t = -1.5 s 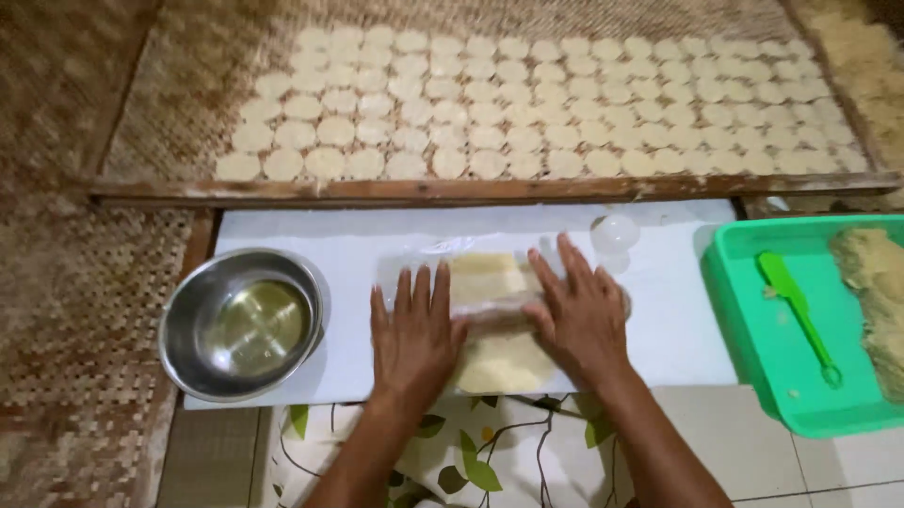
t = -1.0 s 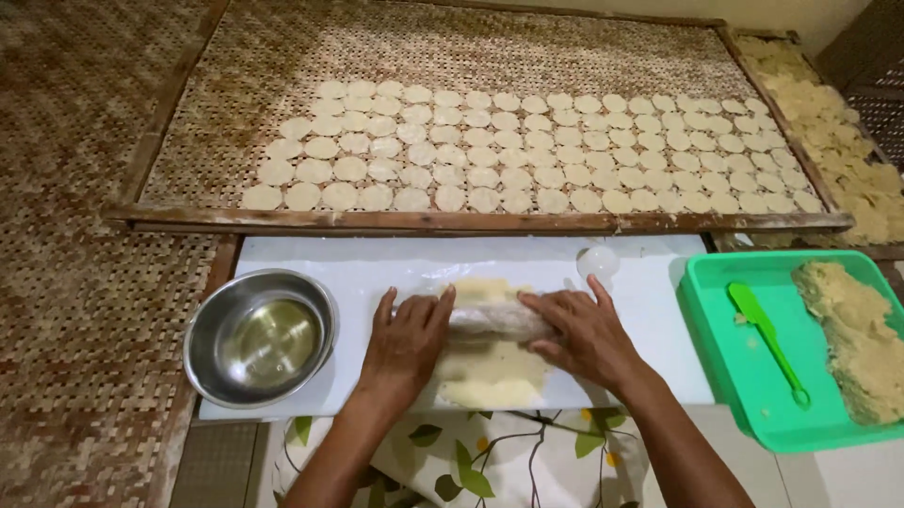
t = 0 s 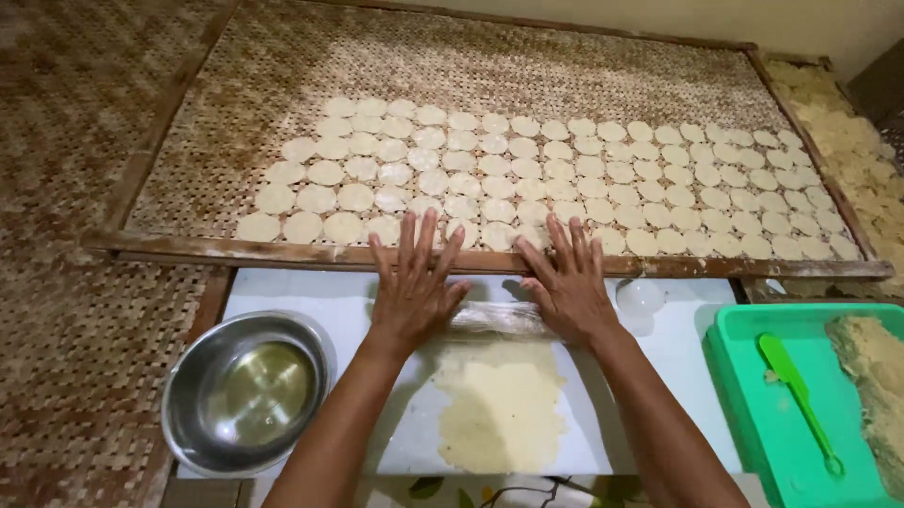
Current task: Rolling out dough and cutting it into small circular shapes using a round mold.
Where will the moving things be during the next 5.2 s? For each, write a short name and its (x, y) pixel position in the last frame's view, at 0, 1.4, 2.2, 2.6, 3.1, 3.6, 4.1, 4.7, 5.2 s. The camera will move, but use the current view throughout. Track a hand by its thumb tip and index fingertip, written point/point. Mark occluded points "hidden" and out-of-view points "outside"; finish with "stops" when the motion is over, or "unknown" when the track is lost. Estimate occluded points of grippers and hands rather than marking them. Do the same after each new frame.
plastic-wrapped wooden rolling pin: (494, 320) (497, 400) (497, 330) (503, 368) (509, 388) (494, 438) (495, 363) (495, 377) (506, 408)
left hand: (470, 283)/(460, 230) (447, 409)/(435, 386) (461, 273)/(446, 222) (461, 356)/(438, 314) (457, 416)/(458, 355) (444, 457)/(448, 391) (458, 335)/(439, 274) (448, 346)/(434, 295) (456, 407)/(433, 362)
right hand: (523, 281)/(520, 240) (549, 414)/(549, 369) (526, 281)/(533, 237) (536, 357)/(536, 316) (551, 411)/(547, 355) (537, 459)/(533, 399) (528, 329)/(526, 286) (524, 345)/(517, 308) (548, 395)/(539, 356)

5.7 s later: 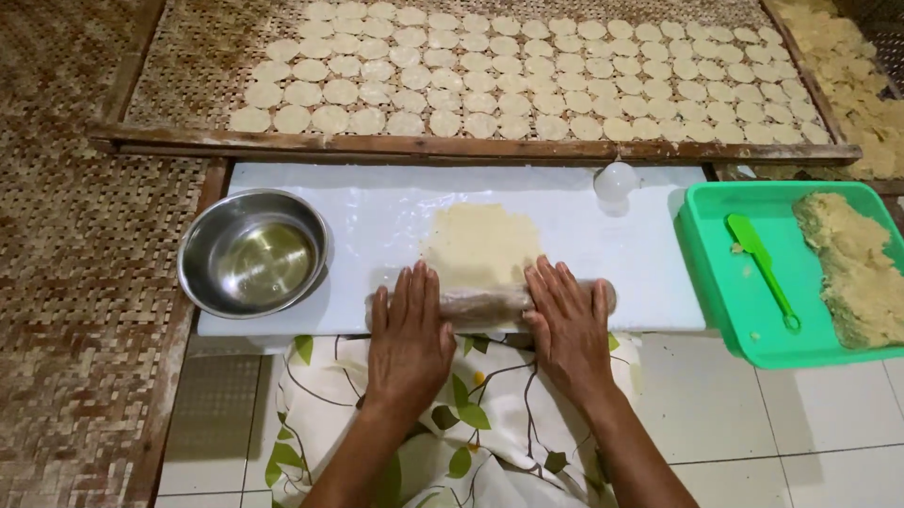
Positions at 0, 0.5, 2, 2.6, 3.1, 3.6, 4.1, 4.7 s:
plastic-wrapped wooden rolling pin: (490, 306) (480, 247) (497, 284) (499, 278) (480, 292) (484, 245) (487, 214) (491, 271)
left hand: (447, 327)/(428, 274) (441, 220)/(423, 178) (466, 288)/(445, 240) (462, 301)/(455, 239) (443, 322)/(437, 254) (458, 228)/(438, 176) (450, 173)/(442, 113) (442, 298)/(446, 238)
right hand: (533, 312)/(530, 271) (505, 210)/(502, 176) (539, 283)/(537, 247) (528, 288)/(526, 247) (515, 316)/(510, 265) (517, 214)/(510, 186) (504, 170)/(508, 133) (520, 293)/(513, 241)

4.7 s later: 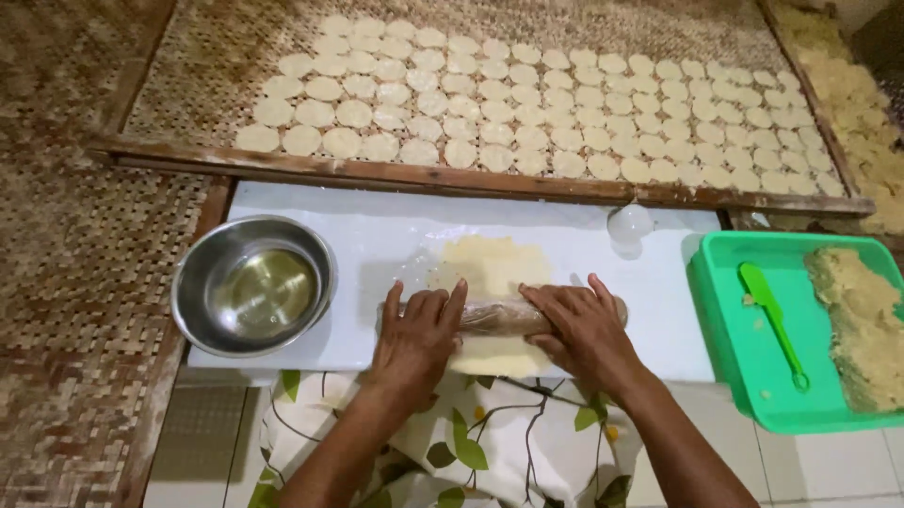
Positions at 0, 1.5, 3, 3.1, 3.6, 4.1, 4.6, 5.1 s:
plastic-wrapped wooden rolling pin: (503, 316) (494, 242) (492, 311) (493, 339) (492, 257) (494, 254) (505, 307) (497, 261)
left hand: (449, 341)/(457, 280) (467, 241)/(450, 186) (460, 305)/(441, 253) (463, 349)/(443, 290) (462, 224)/(446, 168) (462, 221)/(442, 164) (456, 329)/(455, 266) (469, 268)/(450, 204)
right hand: (531, 340)/(527, 284) (511, 240)/(516, 190) (518, 302)/(518, 260) (524, 344)/(526, 297) (518, 218)/(516, 180) (513, 217)/(515, 179) (539, 329)/(529, 277) (516, 258)/(520, 211)

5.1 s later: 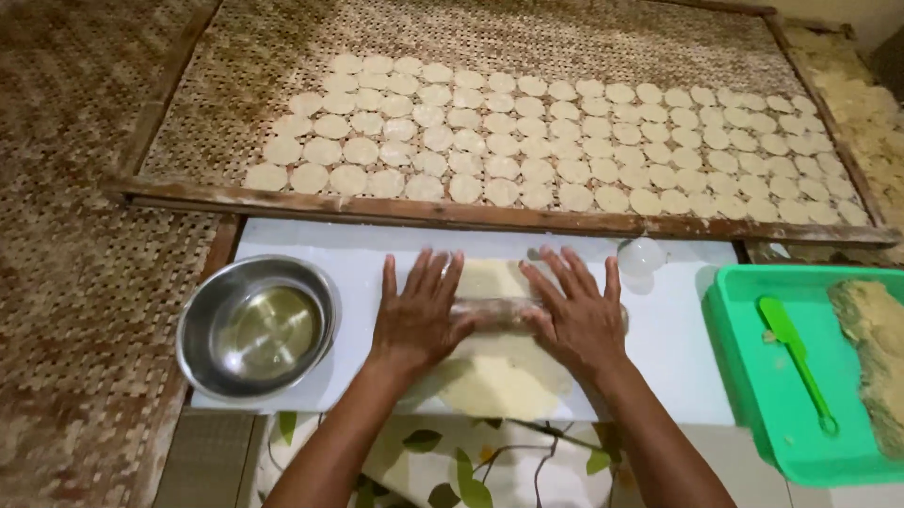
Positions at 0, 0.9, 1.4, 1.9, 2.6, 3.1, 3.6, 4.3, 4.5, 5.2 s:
plastic-wrapped wooden rolling pin: (504, 315) (507, 357) (513, 367) (519, 390) (511, 354) (527, 410) (512, 337) (509, 282) (516, 321) (561, 366)
left hand: (476, 322)/(455, 257) (468, 396)/(444, 335) (476, 324)/(456, 273) (479, 369)/(461, 314) (460, 289)/(447, 239) (466, 422)/(460, 379) (487, 359)/(458, 297) (474, 268)/(457, 214) (478, 326)/(453, 274) (454, 347)/(462, 300)
right hand: (523, 311)/(527, 263) (548, 396)/(545, 333) (533, 319)/(524, 286) (554, 359)/(543, 318) (529, 291)/(529, 252) (553, 425)/(530, 358) (520, 348)/(523, 296) (515, 276)/(519, 227) (525, 327)/(530, 276) (580, 401)/(579, 341)

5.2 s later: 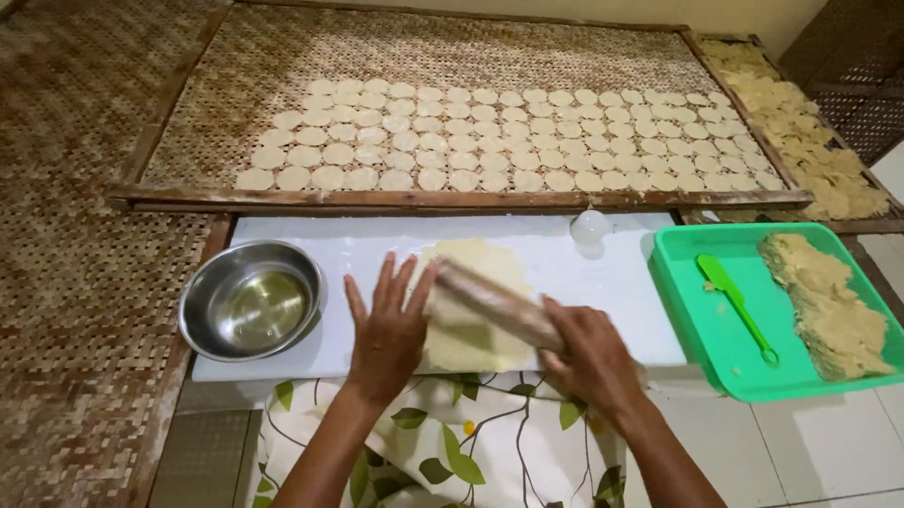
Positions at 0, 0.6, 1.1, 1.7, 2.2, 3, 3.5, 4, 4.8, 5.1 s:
plastic-wrapped wooden rolling pin: (520, 316) (648, 312) (627, 296) stops
small translucent round dough cutter: (589, 227) (589, 227) (581, 224) (473, 241) (432, 250) (432, 252) (436, 254) (439, 252) (446, 248) (437, 252)
left hand: (425, 314)/(429, 265) (385, 312)/(399, 274) (381, 310)/(393, 275) (376, 311)/(387, 269) (377, 306)/(384, 268) (381, 305)/(386, 268) stops
right hand: (545, 360)/(539, 304) (637, 348)/(669, 304) (582, 242)/(587, 204) (473, 257)/(459, 218) (436, 266)/(415, 234) (440, 261)/(415, 232) (442, 263)/(419, 232) (446, 257)/(427, 227) (451, 259)/(436, 229) (441, 263)/(421, 233)

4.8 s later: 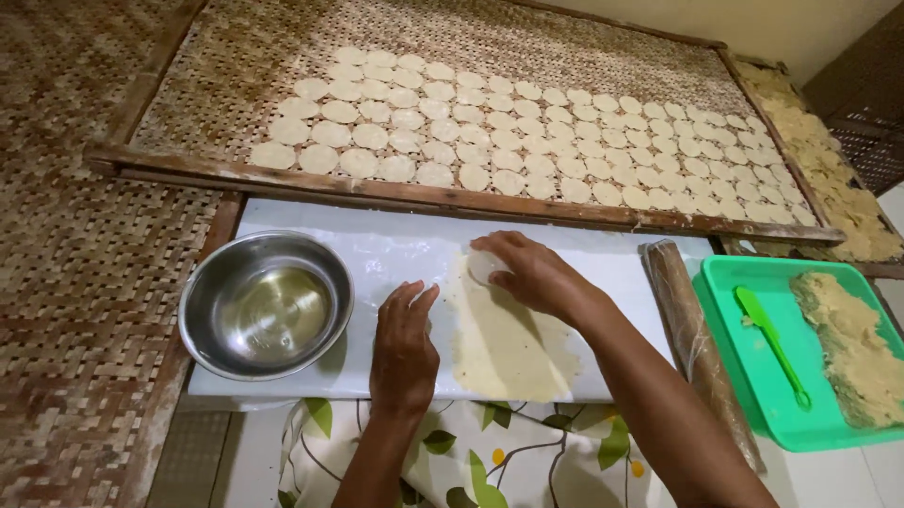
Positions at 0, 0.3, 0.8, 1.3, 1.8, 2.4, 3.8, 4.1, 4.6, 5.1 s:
small translucent round dough cutter: (484, 265) (472, 268) (469, 271) (483, 259) (517, 270) (507, 266) (509, 268) (571, 238) (569, 270) (546, 273)
right hand: (492, 279)/(476, 244) (480, 281)/(459, 246) (480, 283)/(455, 248) (494, 272)/(477, 237) (523, 284)/(509, 250) (515, 281)/(495, 245) (516, 280)/(500, 246) (573, 251)/(560, 220) (570, 284)/(562, 250) (552, 286)/(536, 252)

